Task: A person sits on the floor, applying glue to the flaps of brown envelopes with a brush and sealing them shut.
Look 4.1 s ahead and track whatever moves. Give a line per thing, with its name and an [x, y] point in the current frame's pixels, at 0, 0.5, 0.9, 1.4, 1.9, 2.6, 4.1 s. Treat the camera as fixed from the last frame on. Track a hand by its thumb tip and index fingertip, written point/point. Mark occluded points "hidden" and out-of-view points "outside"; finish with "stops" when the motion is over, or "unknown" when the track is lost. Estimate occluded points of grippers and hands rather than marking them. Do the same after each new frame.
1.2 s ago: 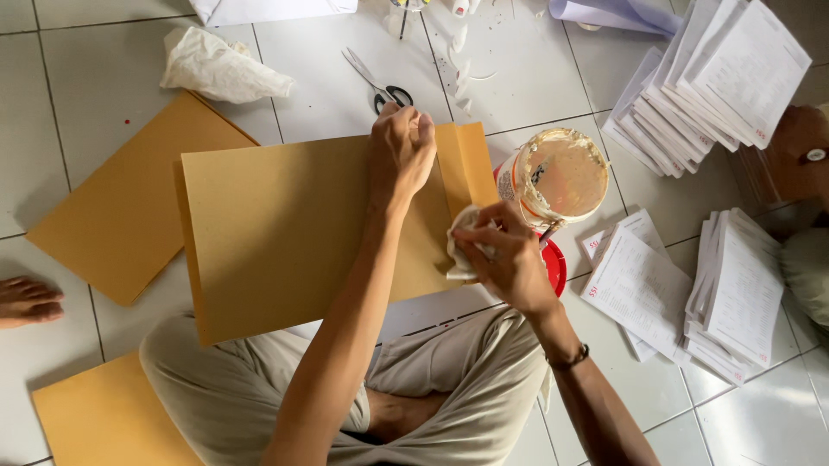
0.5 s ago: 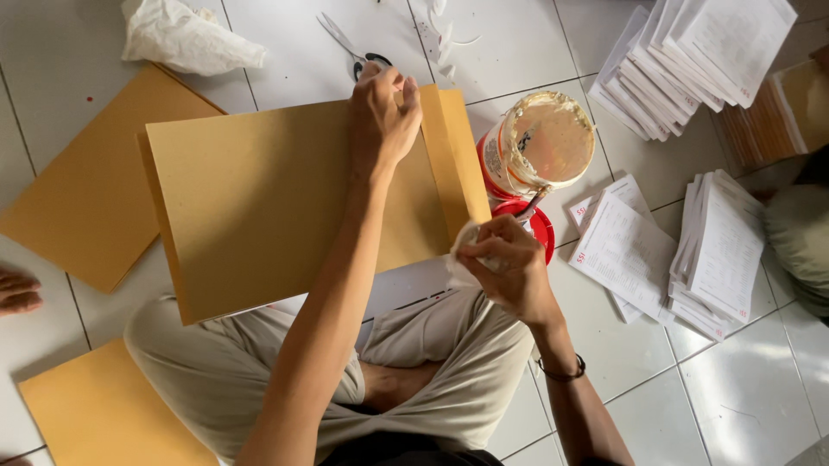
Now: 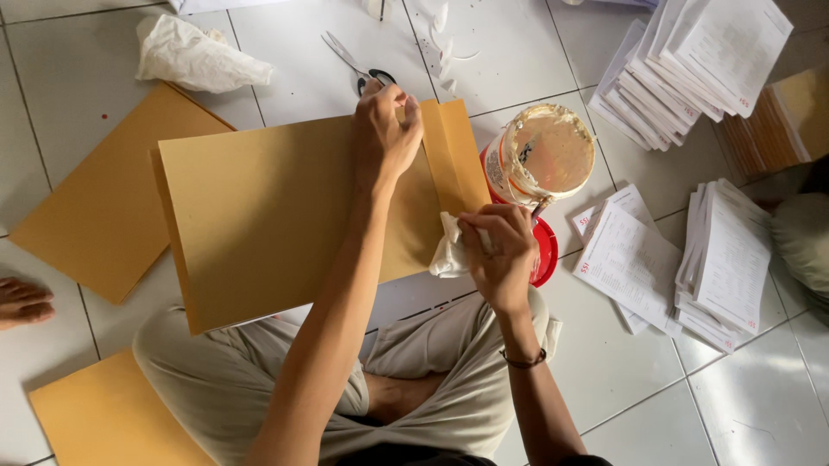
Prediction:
small crumpled white cloth: [449, 246] [439, 221] [439, 217] [420, 144] [424, 143] [460, 231] [464, 233]
thin glue brush: [535, 214] [520, 200] [517, 196] hidden hidden [552, 216] [550, 214]
left hand: [408, 100]/[405, 111] [405, 93]/[403, 120] [393, 76]/[397, 125] [397, 76]/[407, 104] [396, 76]/[408, 110] [430, 116]/[420, 101] [427, 102]/[415, 104]
right hand: [461, 224]/[463, 218] [438, 213]/[435, 187] [446, 205]/[436, 186] [414, 118]/[407, 109] [423, 128]/[413, 118] [462, 230]/[473, 213] [472, 230]/[480, 237]

